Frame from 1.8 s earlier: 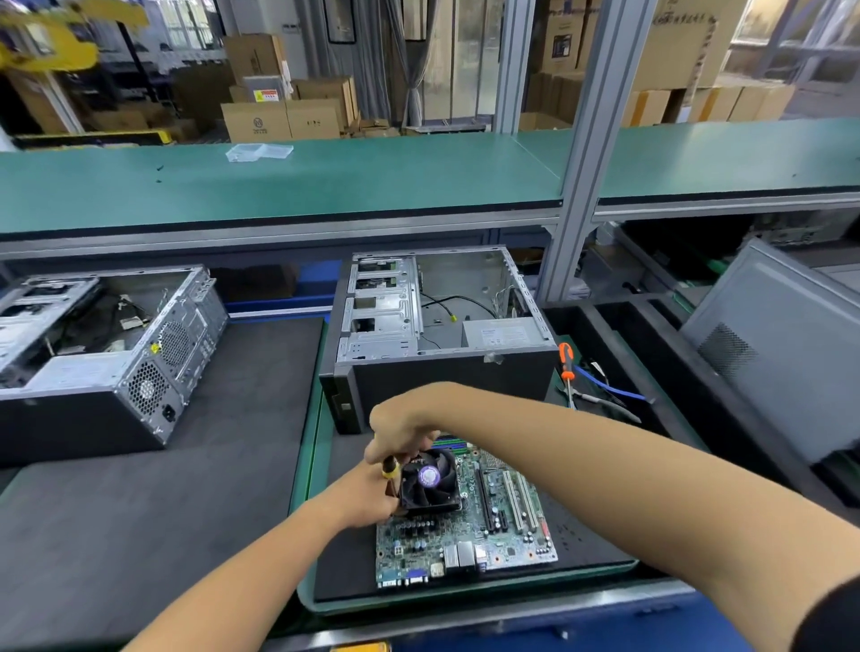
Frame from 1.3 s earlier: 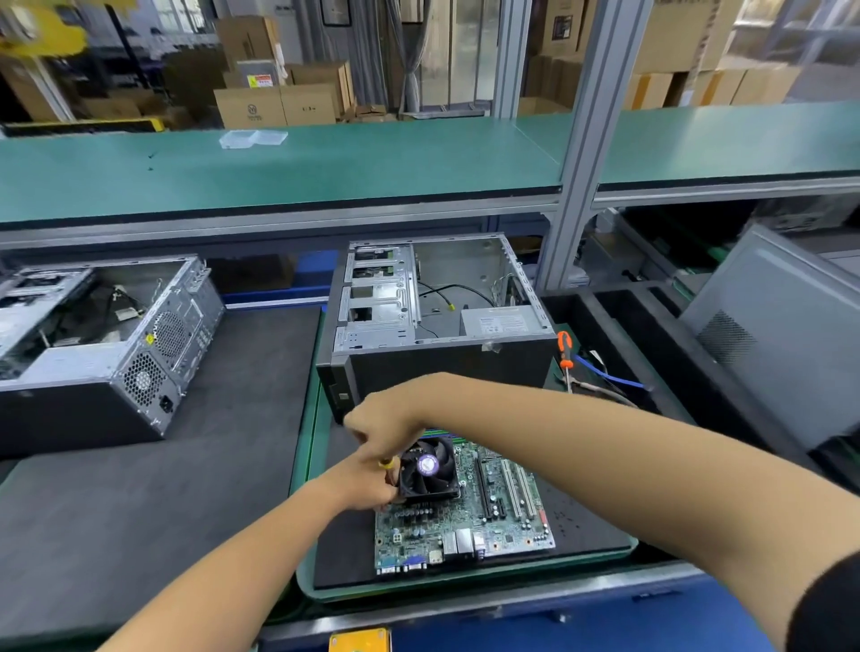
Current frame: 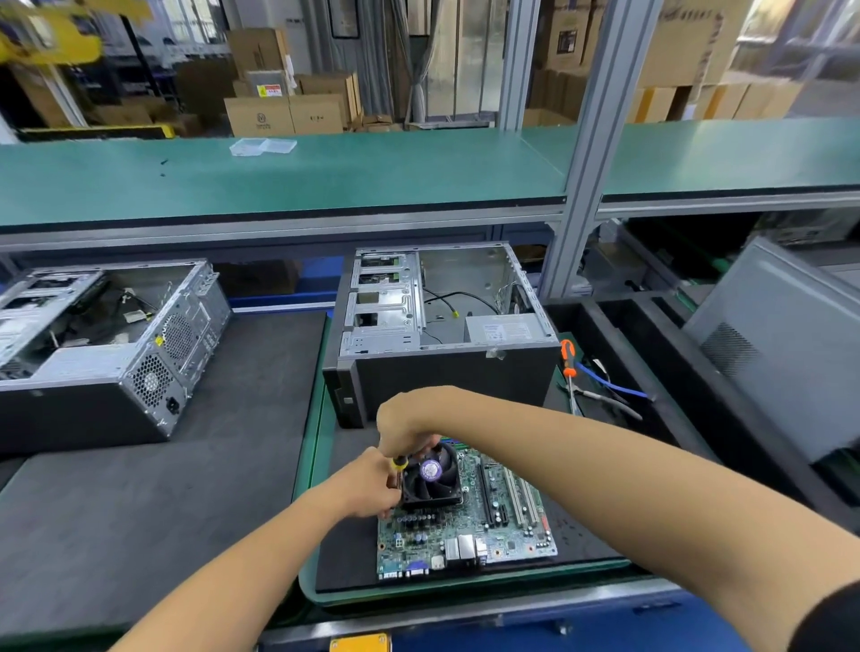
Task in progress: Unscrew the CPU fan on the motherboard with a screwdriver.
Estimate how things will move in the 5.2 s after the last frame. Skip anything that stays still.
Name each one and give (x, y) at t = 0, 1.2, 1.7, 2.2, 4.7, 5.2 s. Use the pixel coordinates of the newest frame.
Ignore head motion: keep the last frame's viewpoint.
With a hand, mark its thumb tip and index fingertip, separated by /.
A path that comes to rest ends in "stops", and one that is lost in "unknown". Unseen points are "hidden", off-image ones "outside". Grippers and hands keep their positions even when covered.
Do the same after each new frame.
right hand: (394, 438)/(418, 449) (371, 436)/(399, 439) (373, 451)/(401, 438) (391, 436)/(390, 440) unknown

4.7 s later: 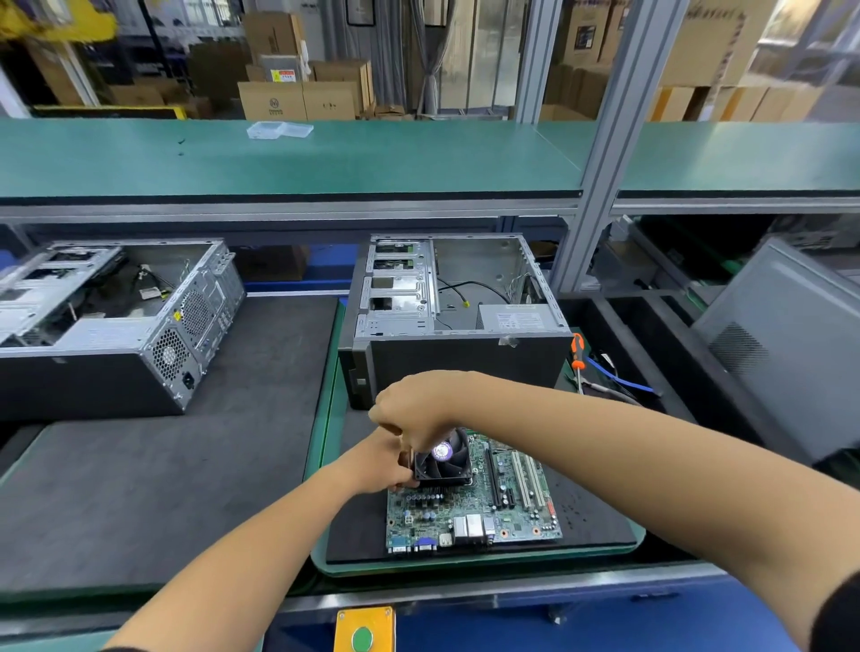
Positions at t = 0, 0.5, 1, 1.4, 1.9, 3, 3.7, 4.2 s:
yellow and black screwdriver: (404, 452) (409, 449) (409, 448) (453, 412) (488, 437) (481, 443) (479, 444) (482, 428)
left hand: (406, 472)/(403, 471) (406, 471)/(402, 464) (409, 466)/(407, 460) (461, 442)/(457, 431) (485, 460)/(474, 456) (479, 466)/(468, 463) (477, 458)/(486, 447) (475, 438)/(489, 441)

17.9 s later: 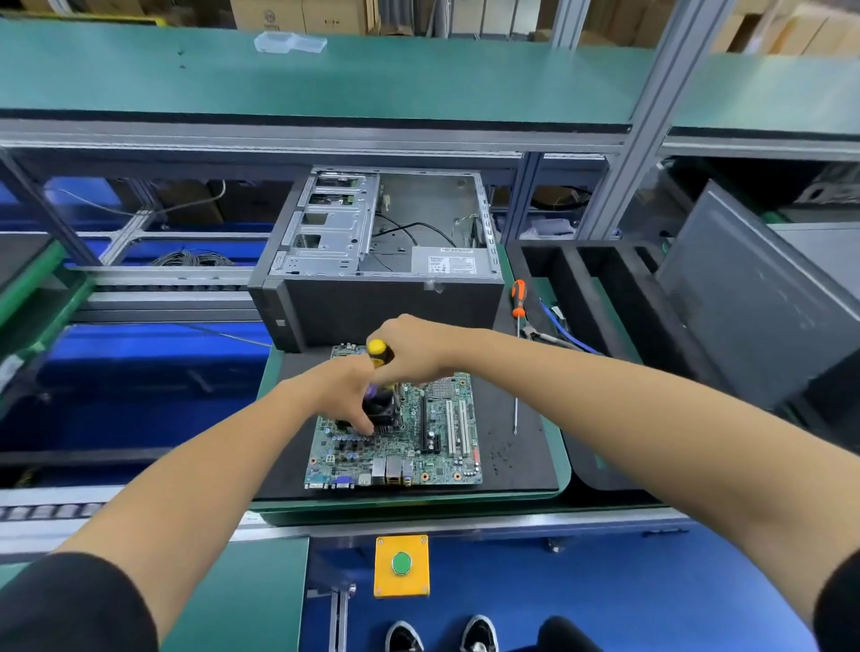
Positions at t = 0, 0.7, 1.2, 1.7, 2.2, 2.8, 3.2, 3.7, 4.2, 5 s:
yellow and black screwdriver: (379, 355) (343, 371) (339, 398) (339, 397) (299, 358) (311, 375) (313, 378) (318, 386) (318, 390) (322, 372)
left hand: (376, 428)/(367, 387) (355, 437)/(353, 357) (341, 441)/(327, 366) (335, 439)/(329, 373) (320, 409)/(319, 390) (329, 410)/(324, 416) (328, 411)/(323, 422) (323, 414)/(312, 426) (325, 417)/(318, 431) (334, 385)/(339, 378)
right hand: (372, 373)/(394, 368) (352, 384)/(359, 372) (348, 434)/(352, 392) (350, 430)/(352, 394) (273, 339)/(306, 348) (289, 353)/(312, 351) (293, 362)/(312, 353) (303, 365)/(321, 366) (315, 364)/(324, 362) (301, 359)/(329, 368)

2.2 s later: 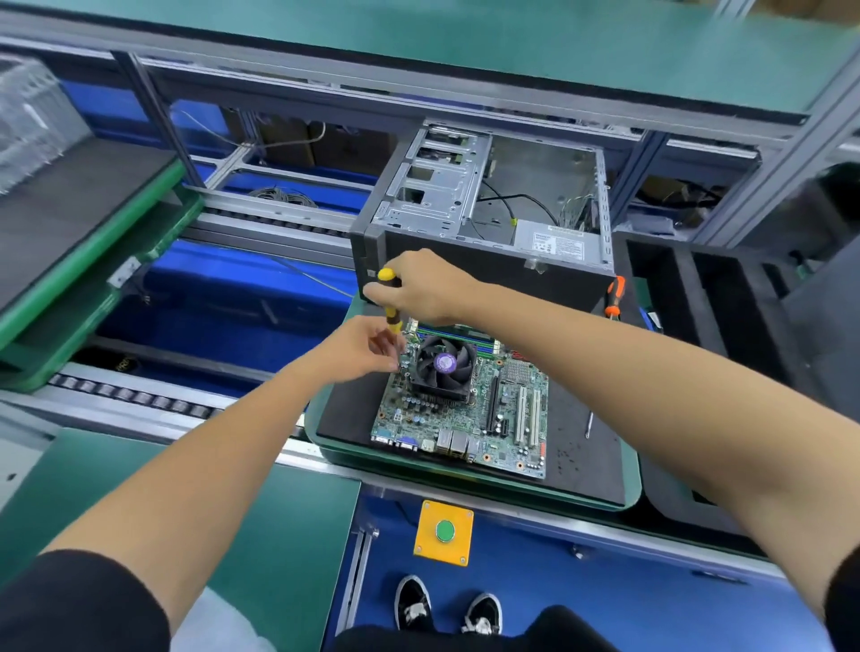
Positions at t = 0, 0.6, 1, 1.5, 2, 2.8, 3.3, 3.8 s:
yellow and black screwdriver: (392, 312) (400, 331) (401, 335) (404, 343) (404, 348) (414, 331) (421, 346) (416, 341)
left hand: (400, 366)/(402, 347) (407, 369)/(401, 373) (405, 370)/(398, 379) (400, 371)/(388, 381) (401, 374)/(394, 386) (421, 346)/(428, 340) (423, 356)/(446, 342) (430, 350)/(448, 353)
right hand: (375, 288)/(405, 303) (388, 305)/(411, 308) (390, 314)/(411, 310) (400, 319)/(416, 325) (410, 321)/(422, 321) (399, 314)/(424, 328) unknown

